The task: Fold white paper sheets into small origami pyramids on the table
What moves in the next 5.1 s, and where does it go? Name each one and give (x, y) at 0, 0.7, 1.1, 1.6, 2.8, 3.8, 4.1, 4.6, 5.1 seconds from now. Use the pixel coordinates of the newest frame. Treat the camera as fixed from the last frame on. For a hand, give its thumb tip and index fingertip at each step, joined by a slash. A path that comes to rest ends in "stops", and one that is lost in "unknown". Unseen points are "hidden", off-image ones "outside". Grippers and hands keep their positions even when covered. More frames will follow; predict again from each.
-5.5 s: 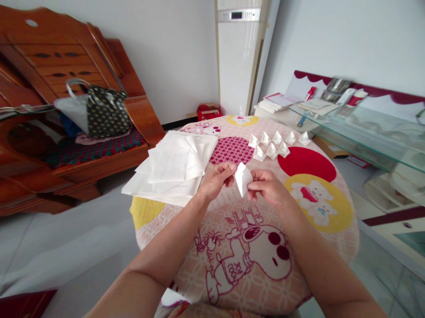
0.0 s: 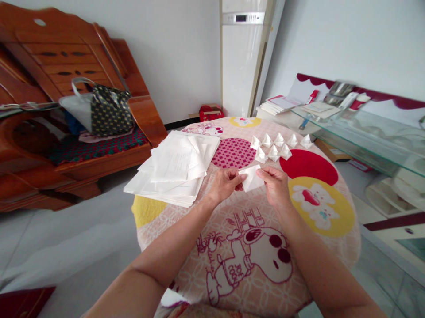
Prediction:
small folded white paper: (252, 178) (253, 176) (249, 185) (240, 184) (244, 175) (251, 179) (250, 197) (246, 199) (243, 202)
left hand: (248, 175)/(241, 186) (255, 184)/(246, 191) (249, 178)/(243, 184) (242, 171)/(235, 178) (238, 172)/(231, 177) (243, 187)/(240, 190) (243, 185)/(240, 187) (236, 198)/(243, 201) (234, 203)/(241, 203)
right hand: (257, 172)/(259, 178) (260, 171)/(262, 177) (252, 176)/(255, 182) (246, 182)/(249, 189) (251, 175)/(254, 183) (257, 173)/(258, 177) (250, 187)/(255, 191) (251, 187)/(249, 191) (248, 206)/(244, 205)

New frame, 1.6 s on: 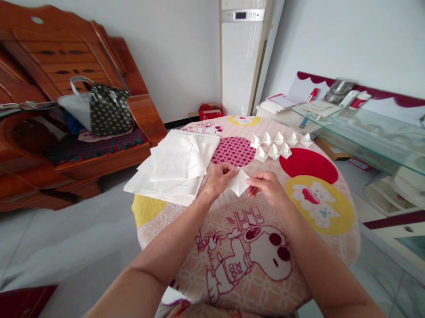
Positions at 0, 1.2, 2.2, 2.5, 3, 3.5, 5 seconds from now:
small folded white paper: (240, 183) (244, 174) (251, 177) (249, 195) (246, 198) (242, 201) (247, 202)
left hand: (242, 169)/(235, 177) (238, 170)/(231, 176) (242, 186)/(240, 189) (242, 183)/(239, 186) (236, 196)/(242, 199) (234, 202)/(240, 201) (244, 192)/(241, 198)
right hand: (246, 181)/(248, 187) (251, 174)/(253, 182) (257, 172)/(257, 176) (249, 186)/(255, 190) (250, 186)/(249, 190) (248, 205)/(244, 204) (253, 197)/(259, 203)

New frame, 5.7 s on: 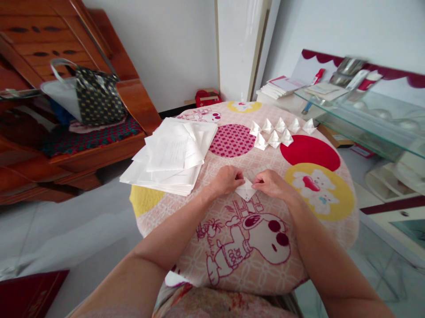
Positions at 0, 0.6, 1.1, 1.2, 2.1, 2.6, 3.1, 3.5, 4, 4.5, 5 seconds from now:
right hand: (254, 186)/(258, 190) (253, 187)/(257, 189) (253, 185)/(257, 188) (253, 184)/(257, 188) (252, 183)/(255, 188) (258, 183)/(261, 186) (256, 185)/(258, 186) (255, 185)/(257, 186) (251, 184)/(251, 186) (248, 187)/(249, 188) (261, 186)/(261, 185)

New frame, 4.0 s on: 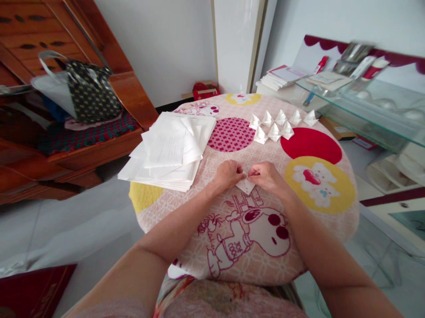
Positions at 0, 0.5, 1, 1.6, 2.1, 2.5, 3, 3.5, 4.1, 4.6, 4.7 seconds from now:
small folded white paper: (246, 185) (245, 185) (247, 184) (247, 184) (247, 184) (247, 177) (249, 173) (251, 172) (251, 168) (258, 162) (258, 162)
left hand: (243, 175)/(240, 177) (243, 174)/(240, 177) (242, 175)/(240, 176) (242, 175)/(240, 177) (243, 179)/(242, 174) (249, 172)/(240, 168) (252, 168)/(239, 163) (252, 166)/(239, 163) (252, 162)/(242, 162) (253, 169)/(249, 160) (252, 167)/(249, 157)
right hand: (251, 179)/(251, 181) (248, 181)/(249, 182) (260, 180)/(260, 180) (257, 175)/(258, 176) (257, 186)/(258, 182) (255, 174)/(257, 175) (257, 167)/(257, 170) (257, 164)/(259, 171) (249, 169)/(246, 173) (255, 162)/(255, 168) (254, 162)/(255, 168)

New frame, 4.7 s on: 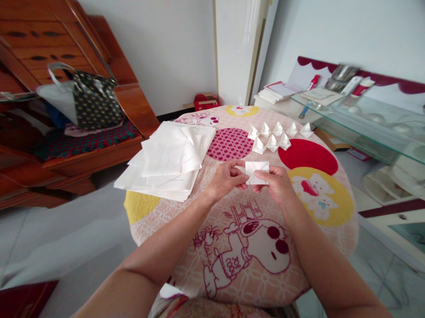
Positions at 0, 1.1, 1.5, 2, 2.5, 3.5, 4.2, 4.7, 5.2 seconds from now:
small folded white paper: (256, 172) (253, 177) (252, 177) (252, 178) (254, 178) (252, 181) stops
left hand: (251, 178)/(247, 168) (253, 173)/(246, 180) (253, 173)/(245, 181) (253, 173)/(244, 181) (252, 171)/(242, 178) (258, 177)/(243, 184) (257, 179)/(244, 184) (258, 182)/(245, 185) (256, 179)/(241, 184)
right hand: (253, 173)/(254, 178) (253, 178)/(248, 181) (252, 178)/(247, 181) (251, 179)/(248, 183) (253, 177)/(251, 184) (253, 179)/(252, 181) (256, 176)/(260, 185) (259, 174)/(267, 185) (274, 158)/(264, 180)

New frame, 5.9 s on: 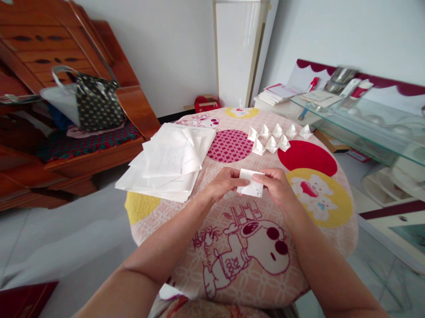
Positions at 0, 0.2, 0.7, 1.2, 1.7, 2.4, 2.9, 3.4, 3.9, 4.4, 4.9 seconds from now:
small folded white paper: (251, 183) (251, 182) (255, 179) (257, 176) (248, 179) (244, 182) (248, 178) (248, 183) (251, 174) (244, 179) (242, 187)
left hand: (252, 183)/(249, 185) (252, 185)/(251, 184) (252, 184)/(246, 186) (246, 185)/(247, 182) (252, 180)/(250, 180) (247, 183)/(246, 182) (250, 181)/(245, 183) (249, 177)/(244, 180) (247, 175)/(242, 174) (236, 177)/(241, 179) (231, 190)/(235, 192)
right hand: (252, 177)/(256, 185) (252, 176)/(256, 184) (255, 173)/(260, 182) (259, 170)/(261, 178) (251, 176)/(254, 183) (259, 178)/(259, 182) (251, 176)/(252, 181) (248, 180)/(253, 185) (250, 177)/(256, 183) (251, 181)/(248, 185) (246, 194)/(250, 200)

